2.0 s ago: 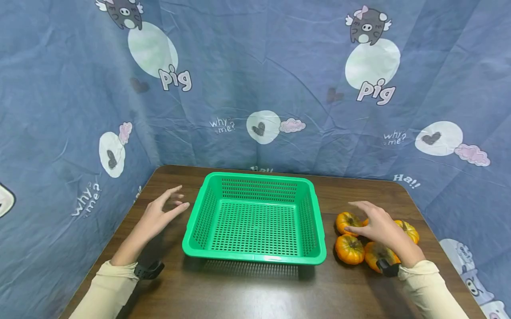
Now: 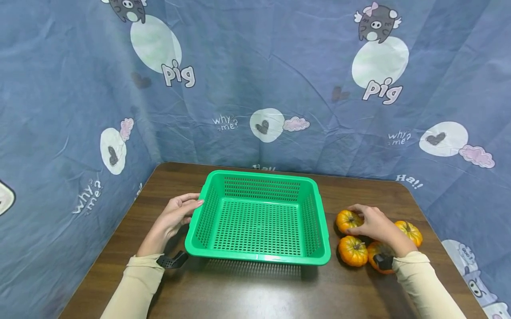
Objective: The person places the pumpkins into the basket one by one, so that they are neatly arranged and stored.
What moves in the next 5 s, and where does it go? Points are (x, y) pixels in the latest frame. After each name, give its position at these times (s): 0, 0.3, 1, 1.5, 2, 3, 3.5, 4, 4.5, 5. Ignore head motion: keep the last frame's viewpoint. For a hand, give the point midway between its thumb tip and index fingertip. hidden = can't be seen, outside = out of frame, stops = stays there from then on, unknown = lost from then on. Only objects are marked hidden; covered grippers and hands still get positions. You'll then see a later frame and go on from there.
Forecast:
small orange pumpkin: (348, 222) (349, 221) (347, 213) (336, 205) (316, 196) (280, 197) (259, 202) (248, 203) (237, 205) (236, 205)
right hand: (336, 219) (337, 217) (336, 208) (325, 199) (303, 194) (268, 195) (247, 199) (235, 200) (225, 202) (225, 203)

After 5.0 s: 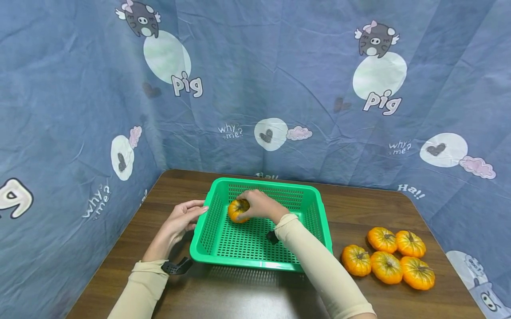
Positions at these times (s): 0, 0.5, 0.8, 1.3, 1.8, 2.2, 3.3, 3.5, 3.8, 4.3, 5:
right hand: (228, 209) (228, 210) (231, 210) (235, 207) (246, 203) (258, 198) (300, 204) (310, 205) (327, 206) (347, 214) (367, 230)

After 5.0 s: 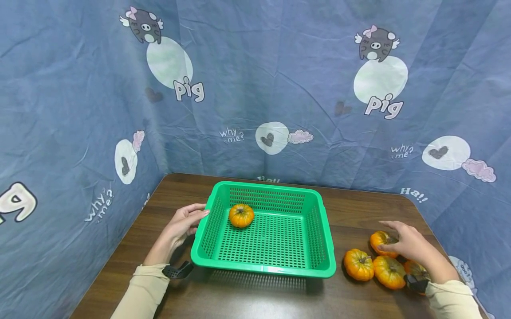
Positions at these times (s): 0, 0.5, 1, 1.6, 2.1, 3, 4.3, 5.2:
small orange pumpkin: (383, 244) (384, 241) (382, 241) (378, 234) (372, 229) (349, 213) (300, 207) (277, 214)
right hand: (369, 234) (371, 239) (371, 239) (367, 232) (361, 225) (339, 211) (291, 205) (267, 211)

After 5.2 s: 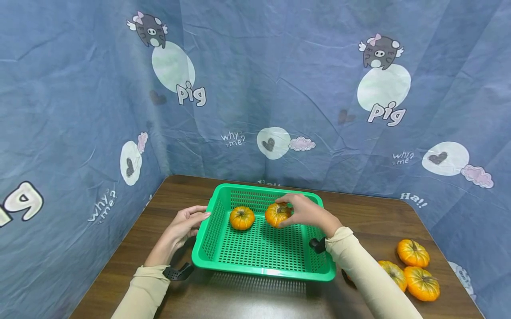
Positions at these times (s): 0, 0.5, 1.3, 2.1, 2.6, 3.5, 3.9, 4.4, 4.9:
small orange pumpkin: (279, 215) (273, 217) (268, 221) stops
right hand: (269, 213) (262, 216) (258, 221) (257, 220) (258, 220) (267, 216) (277, 210) (293, 208) (313, 208)

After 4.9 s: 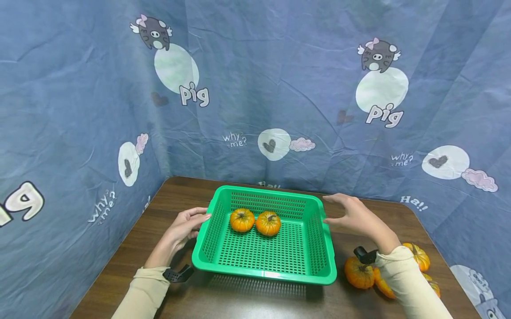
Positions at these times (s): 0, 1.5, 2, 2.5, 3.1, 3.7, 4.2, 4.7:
small orange pumpkin: (417, 255) (417, 255) (413, 255) (414, 255) (411, 253) (398, 242) (380, 231) (366, 225)
right hand: (315, 209) (387, 236) (399, 245) (400, 247) (397, 245) (384, 235) (365, 227) (351, 221)

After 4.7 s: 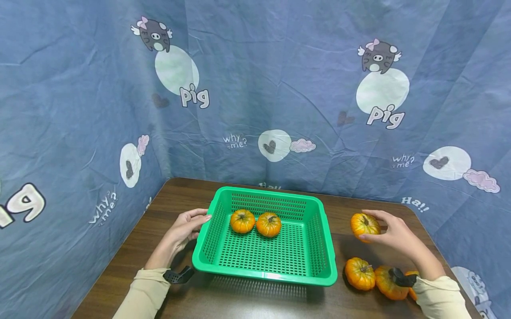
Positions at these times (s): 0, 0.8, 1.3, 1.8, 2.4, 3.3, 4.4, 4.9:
small orange pumpkin: (366, 227) (342, 218) (328, 214) (314, 213) (299, 213) (291, 224) stops
right hand: (352, 222) (328, 215) (314, 212) (300, 211) (287, 212) (281, 227) (277, 227) (277, 224)

